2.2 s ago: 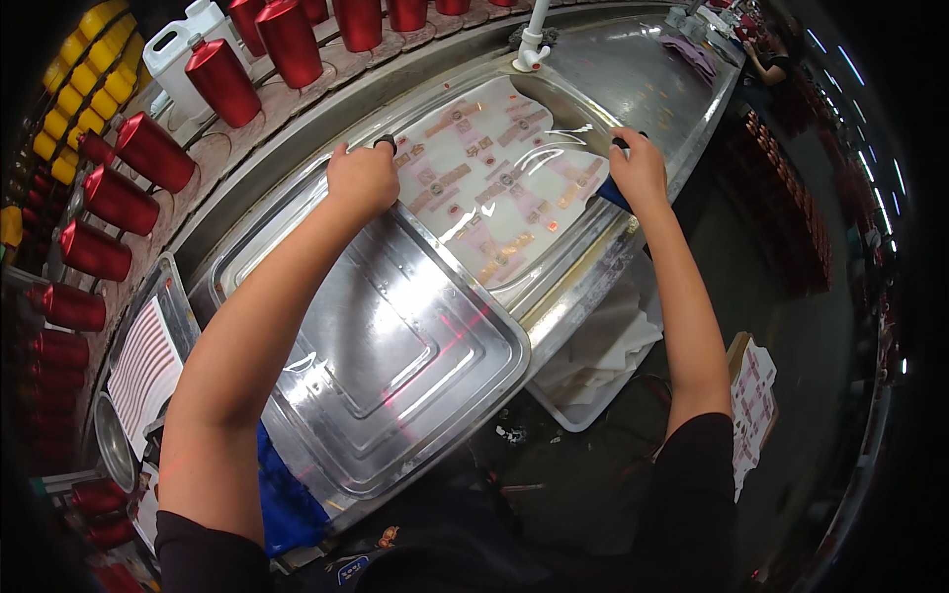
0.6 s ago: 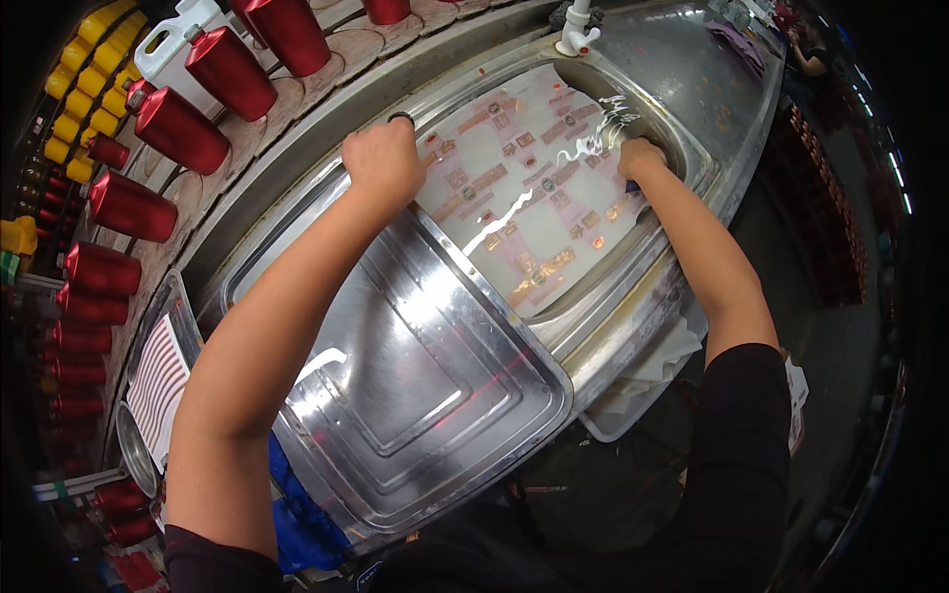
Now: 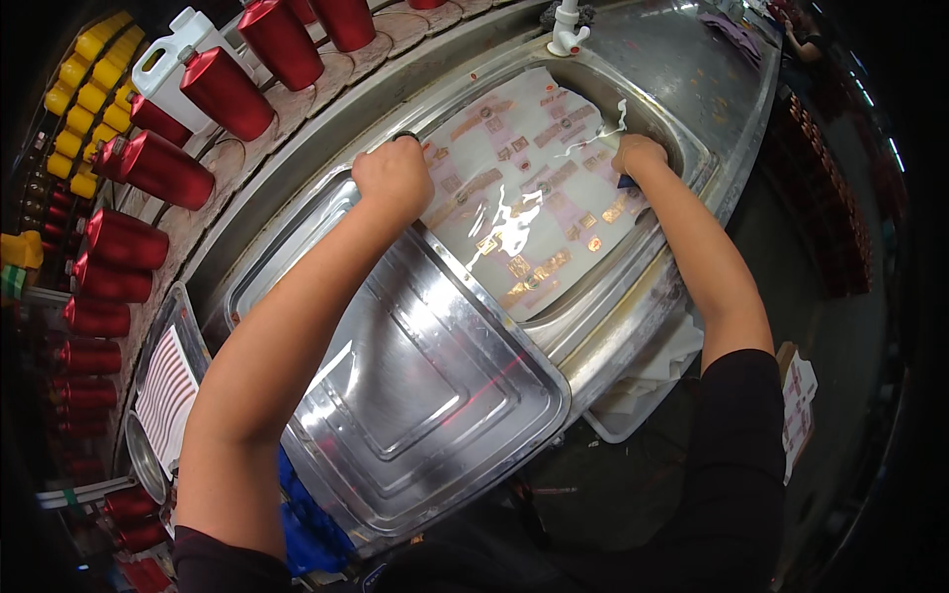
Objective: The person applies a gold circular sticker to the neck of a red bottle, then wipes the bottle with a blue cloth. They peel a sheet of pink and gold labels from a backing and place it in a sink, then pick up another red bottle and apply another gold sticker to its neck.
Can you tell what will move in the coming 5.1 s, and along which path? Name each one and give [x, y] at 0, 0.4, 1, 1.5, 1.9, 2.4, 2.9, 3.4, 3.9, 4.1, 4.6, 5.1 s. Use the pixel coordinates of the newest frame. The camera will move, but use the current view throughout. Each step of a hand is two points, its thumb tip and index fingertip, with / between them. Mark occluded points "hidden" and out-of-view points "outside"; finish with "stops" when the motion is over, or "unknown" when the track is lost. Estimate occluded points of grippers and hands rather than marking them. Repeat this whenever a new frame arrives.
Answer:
stack of pink and gold decal sheets: [526, 188] [531, 188] [537, 188] [537, 185] [531, 184] [529, 183] [531, 182] [530, 179] [535, 175] stops
small blue squeegee: [626, 182] [624, 181] [628, 180] [634, 178] [640, 171] [645, 164] [652, 160] [658, 159] [663, 150] [662, 144] [666, 129] [669, 118]
left hand: [410, 170]/[407, 165] [424, 176]/[413, 170] [440, 185]/[423, 164] [457, 164]/[436, 147] [445, 149]/[434, 136] [441, 139]/[433, 132] [427, 143]/[435, 130] [419, 145]/[430, 129] [418, 145]/[432, 129] stops
right hand: [623, 164]/[625, 160] [625, 163]/[628, 155] [626, 160]/[627, 152] [629, 154]/[630, 151] [629, 148]/[630, 146] [632, 146]/[634, 143] [636, 145]/[640, 143] [642, 145]/[644, 143] [645, 133]/[649, 132] [643, 127]/[649, 124] [644, 116]/[649, 112] [645, 104]/[649, 102]

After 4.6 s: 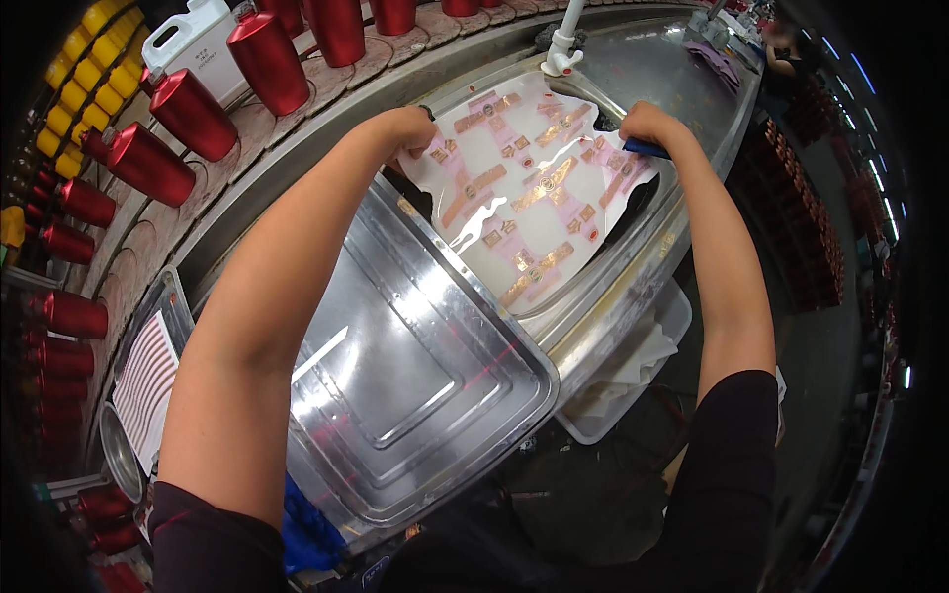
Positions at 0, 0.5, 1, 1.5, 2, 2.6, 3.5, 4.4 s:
stack of pink and gold decal sheets: [525, 184] [526, 184] [533, 178] [535, 175] [540, 169] [545, 170] [561, 166] [526, 156]
small blue squeegee: [644, 148] [647, 138] [653, 129] [654, 119] [655, 103] [664, 94] [682, 113] [638, 79]
left hand: [415, 154]/[430, 140] [418, 152]/[432, 140] [422, 146]/[435, 138] [420, 141]/[432, 130] [426, 137]/[438, 121] [429, 125]/[447, 112] [443, 79]/[451, 67] [394, 109]/[406, 91]
right hand: [625, 135]/[629, 132] [626, 125]/[630, 123] [631, 116]/[636, 115] [634, 105]/[639, 103] [631, 94]/[639, 95] [642, 89]/[650, 94] [656, 104]/[662, 111] [606, 64]/[611, 61]

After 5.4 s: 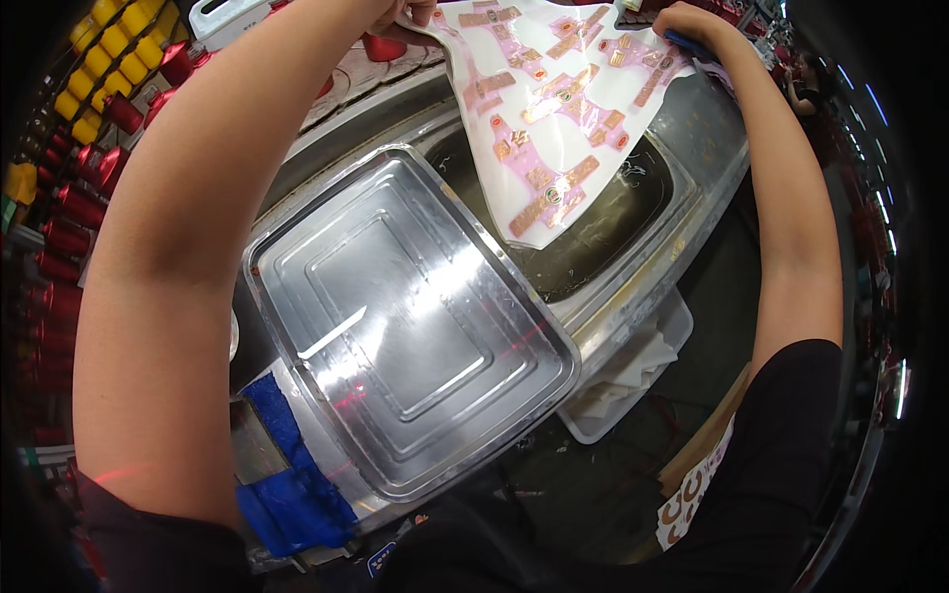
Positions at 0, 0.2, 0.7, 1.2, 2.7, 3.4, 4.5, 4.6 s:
stack of pink and gold decal sheets: [553, 104] [551, 94] [452, 159] [399, 278] [399, 309] [401, 310] [414, 293] [414, 292]
small blue squeegee: [687, 44] [701, 49] [685, 173] [548, 476] [502, 492] [480, 497] [470, 524] [503, 508]
left hand: [411, 34]/[409, 34] [401, 13]/[403, 14] [330, 8]/[342, 11] [352, 68]/[362, 70] [290, 216]/[288, 218] [282, 224]/[286, 216] [303, 194]/[319, 167] [304, 195]/[319, 170]
right hand: [664, 41]/[665, 44] [673, 34]/[678, 42] [651, 144]/[657, 151] [514, 420]/[531, 415] [468, 452]/[467, 439] [453, 459]/[440, 433] [444, 476]/[439, 463] [485, 456]/[481, 454]

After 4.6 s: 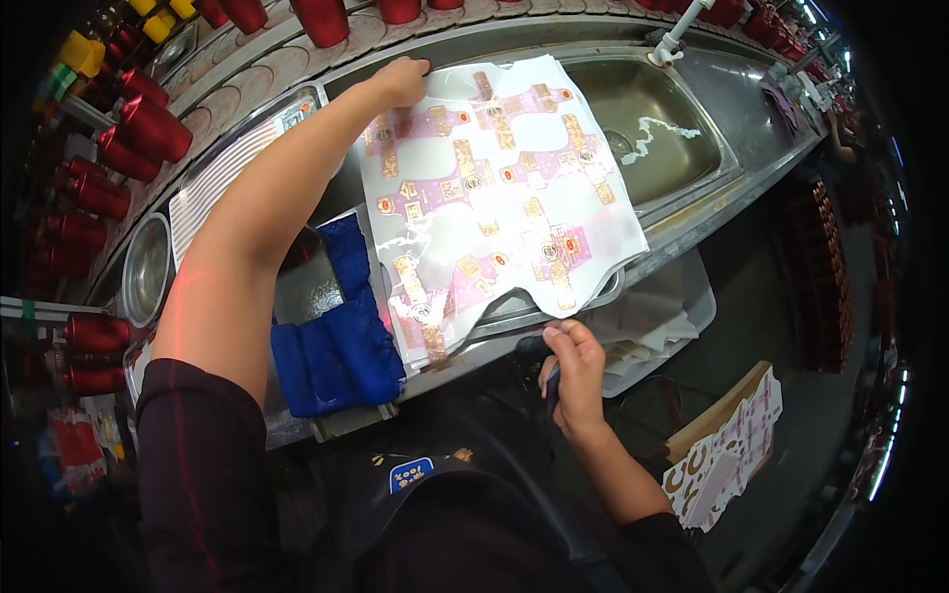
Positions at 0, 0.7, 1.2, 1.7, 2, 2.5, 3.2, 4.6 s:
stack of pink and gold decal sheets: [486, 196] [487, 192] [487, 192] [485, 185] [493, 171] [495, 193] [495, 198] [486, 199]
small blue squeegee: [552, 393] [586, 363] [580, 339] [575, 314] [571, 299] [562, 102] [555, 87] [613, 103]
left hand: [407, 88]/[423, 73] [396, 89]/[400, 80] [390, 88]/[394, 65] [446, 308]/[453, 291] [453, 286]/[462, 266] [491, 86]/[487, 75] [514, 42]/[496, 56] [406, 93]/[400, 83]
right hand: [546, 331]/[540, 332] [582, 307]/[582, 302] [483, 336]/[458, 306] [535, 296]/[522, 273] [575, 238]/[562, 214] [549, 69]/[542, 61] [533, 58]/[528, 51] [602, 71]/[605, 76]

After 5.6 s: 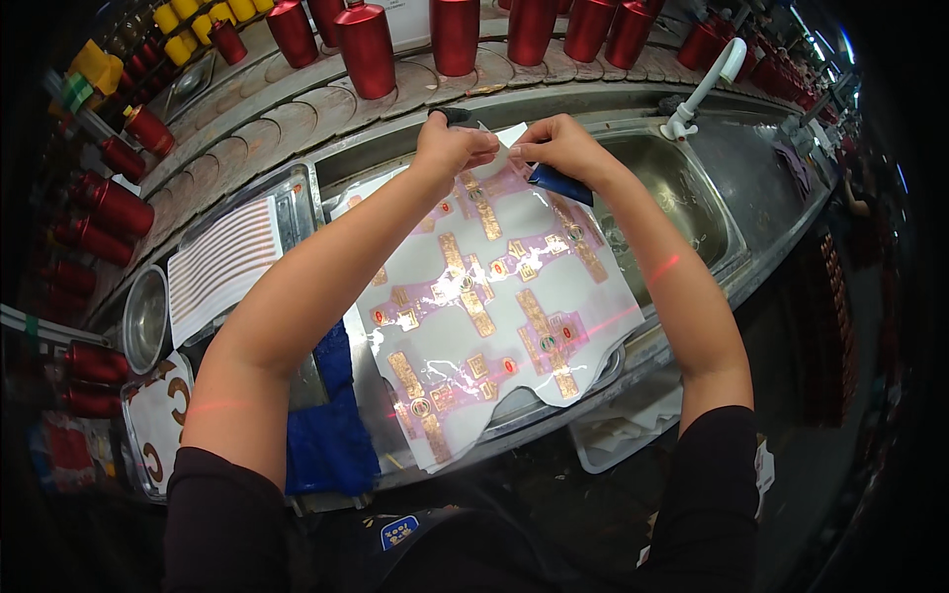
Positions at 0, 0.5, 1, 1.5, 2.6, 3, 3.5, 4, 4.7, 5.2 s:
small blue squeegee: [560, 184] [553, 176] [537, 160] [542, 161] [547, 163] [547, 163] [549, 163] [540, 170] [543, 174] [553, 161]
left hand: [491, 134]/[459, 124] [501, 133]/[467, 127] [500, 136]/[457, 126] [499, 137]/[486, 131] [501, 144]/[491, 134] [501, 144]/[491, 134] [503, 142]/[492, 134] [503, 144]/[490, 135] [494, 136]/[482, 131] [485, 154]/[459, 138]
right hand: [513, 155]/[517, 155] [509, 142]/[515, 150] [491, 123]/[505, 133] [497, 127]/[505, 134] [500, 132]/[508, 140] [499, 131]/[508, 140] [499, 128]/[508, 140] [498, 134]/[505, 132] [500, 140]/[503, 136] [523, 131]/[529, 124]

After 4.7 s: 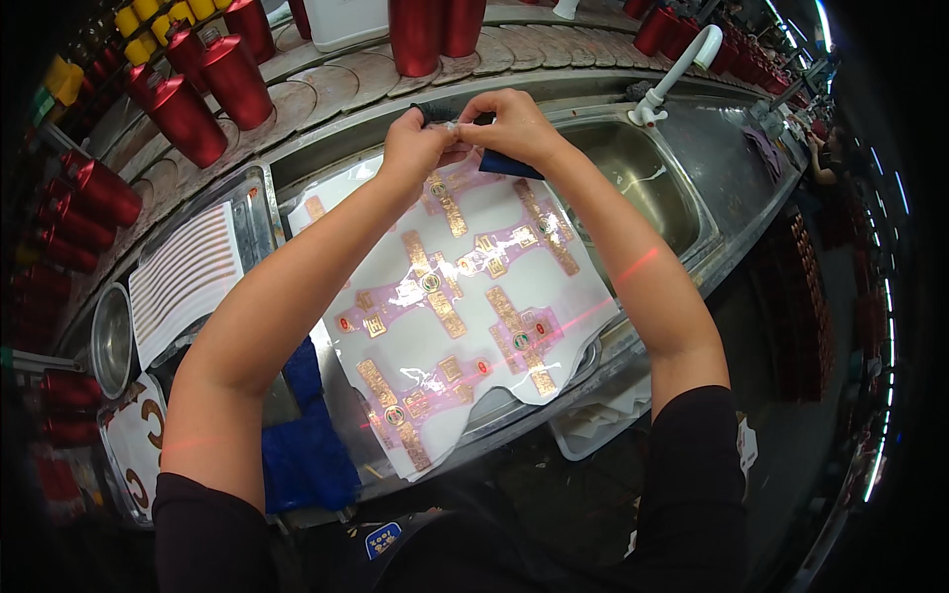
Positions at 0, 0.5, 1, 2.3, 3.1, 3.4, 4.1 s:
stack of pink and gold decal sheets: [451, 291] [450, 293] [450, 291] [447, 291] [451, 300] [424, 305] [424, 305]
small blue squeegee: [509, 165] [518, 150] [587, 179] [612, 200] [608, 369] [569, 378] [568, 355]
left hand: [457, 127]/[444, 122] [447, 146]/[420, 131] [400, 172]/[388, 154] [380, 149]/[375, 136] [452, 211]/[461, 191] [474, 352]/[486, 334] [480, 348]/[484, 337]
right hand: [462, 131]/[465, 126] [487, 121]/[493, 113] [568, 145]/[571, 142] [587, 164]/[581, 179] [590, 319]/[588, 305] [549, 334]/[548, 323] [552, 317]/[570, 281]

